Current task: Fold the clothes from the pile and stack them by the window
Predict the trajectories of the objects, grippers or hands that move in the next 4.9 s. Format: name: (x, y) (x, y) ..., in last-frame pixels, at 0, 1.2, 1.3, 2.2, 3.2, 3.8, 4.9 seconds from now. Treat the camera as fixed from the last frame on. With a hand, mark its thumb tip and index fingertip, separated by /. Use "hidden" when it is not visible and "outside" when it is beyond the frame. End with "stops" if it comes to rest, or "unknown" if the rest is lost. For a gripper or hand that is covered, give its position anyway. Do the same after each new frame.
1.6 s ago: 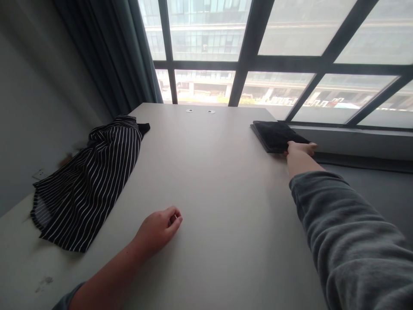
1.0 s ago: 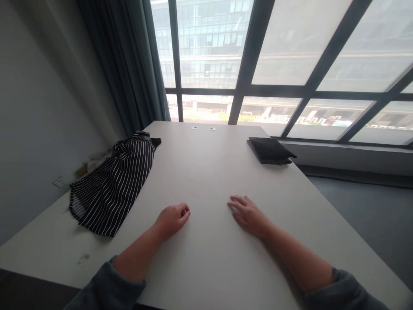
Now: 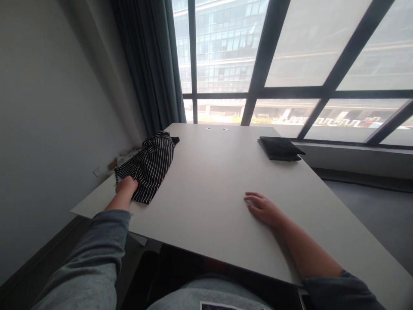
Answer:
black shirt with white stripes: (150, 167) (180, 188) (180, 189) (218, 214) (220, 211) (219, 212) (212, 203)
left hand: (136, 180)/(132, 181) (172, 212)/(174, 196) (167, 216)/(172, 201) (199, 229)/(197, 229) (205, 170)/(203, 162) unknown
right hand: (249, 205)/(243, 200) (226, 222)/(216, 216) (228, 217)/(220, 209) (285, 238)/(279, 232) (253, 165)/(253, 162) (262, 165)/(267, 162) (233, 156)/(236, 153)

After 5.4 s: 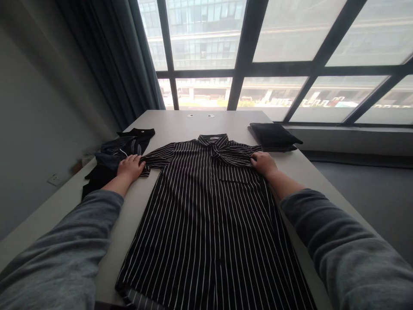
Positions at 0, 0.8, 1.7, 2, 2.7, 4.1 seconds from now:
left hand: (144, 162)/(141, 157) (158, 161)/(157, 154) (158, 161)/(154, 155) (158, 161)/(154, 155) (158, 161)/(154, 155) (161, 166)/(159, 159)
right hand: (251, 159)/(250, 157) (243, 160)/(245, 154) (288, 169)/(286, 167) (303, 163)/(309, 161) (255, 152)/(259, 148) (265, 179)/(262, 170)

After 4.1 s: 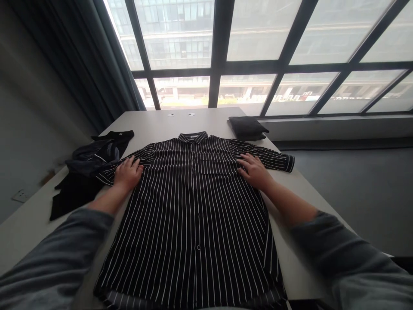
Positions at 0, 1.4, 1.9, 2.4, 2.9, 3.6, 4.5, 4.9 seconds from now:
black shirt with white stripes: (192, 207) (197, 210) (197, 209) (197, 209) (197, 209) (199, 208) (204, 207) (205, 207)
left hand: (141, 167)/(139, 161) (109, 292)/(115, 293) (97, 218)/(103, 210) (98, 182)/(97, 176) unknown
right hand: (240, 169)/(237, 161) (293, 272)/(296, 280) (274, 218)/(269, 207) (277, 205)/(271, 193) (276, 204)/(269, 198) (230, 158)/(231, 152) (237, 156)/(239, 150) (248, 154)/(251, 149)

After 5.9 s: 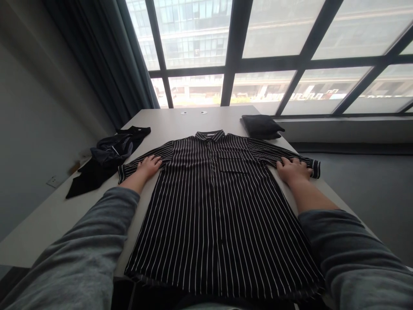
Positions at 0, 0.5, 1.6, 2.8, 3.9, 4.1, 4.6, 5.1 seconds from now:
black shirt with white stripes: (214, 201) (212, 204) (210, 200) (208, 206) (212, 216) stops
left hand: (161, 161)/(159, 157) (140, 169)/(135, 165) (183, 150)/(178, 145) (192, 156)/(189, 151) (183, 180)/(192, 177) (185, 189)/(193, 183) (182, 187)/(190, 185) (184, 176)/(187, 174)
right hand: (278, 160)/(283, 157) (283, 163)/(292, 160) (232, 149)/(235, 144) (215, 176)/(215, 179) (230, 178)/(219, 173) (228, 193)/(215, 179) (231, 189)/(215, 184) (229, 177)/(222, 175)

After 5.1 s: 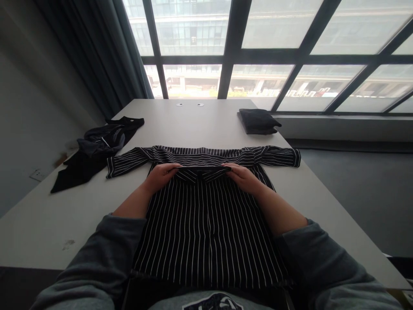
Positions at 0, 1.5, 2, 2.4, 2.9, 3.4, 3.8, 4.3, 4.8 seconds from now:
black shirt with white stripes: (206, 208) (202, 188) (201, 190) (202, 190) (207, 192) (207, 196) (205, 190) stops
left hand: (179, 169)/(183, 167) (186, 122)/(183, 119) (189, 137)/(185, 131) (188, 134)/(184, 129) (146, 156)/(146, 149) unknown
right hand: (226, 171)/(219, 169) (215, 123)/(218, 119) (207, 135)/(211, 129) (209, 133)/(214, 128) (255, 148)/(257, 144) (263, 149)/(269, 148) (220, 136)/(222, 131) (220, 133)/(225, 129) (219, 133)/(222, 127)

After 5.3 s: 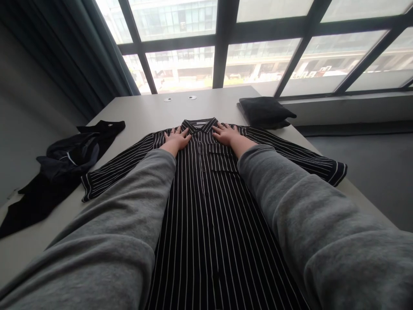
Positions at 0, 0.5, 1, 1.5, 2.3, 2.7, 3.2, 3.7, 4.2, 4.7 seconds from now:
black shirt with white stripes: (205, 198) (206, 200) (206, 204) (205, 211) (205, 228) (207, 247) (208, 256) (206, 241) (207, 240) (206, 235)
left hand: (192, 135)/(187, 128) (139, 154)/(140, 148) unknown
right hand: (212, 134)/(212, 127) (246, 140)/(243, 135) (284, 158)/(282, 150) (287, 163)/(284, 152) outside/(312, 303) outside outside outside outside outside

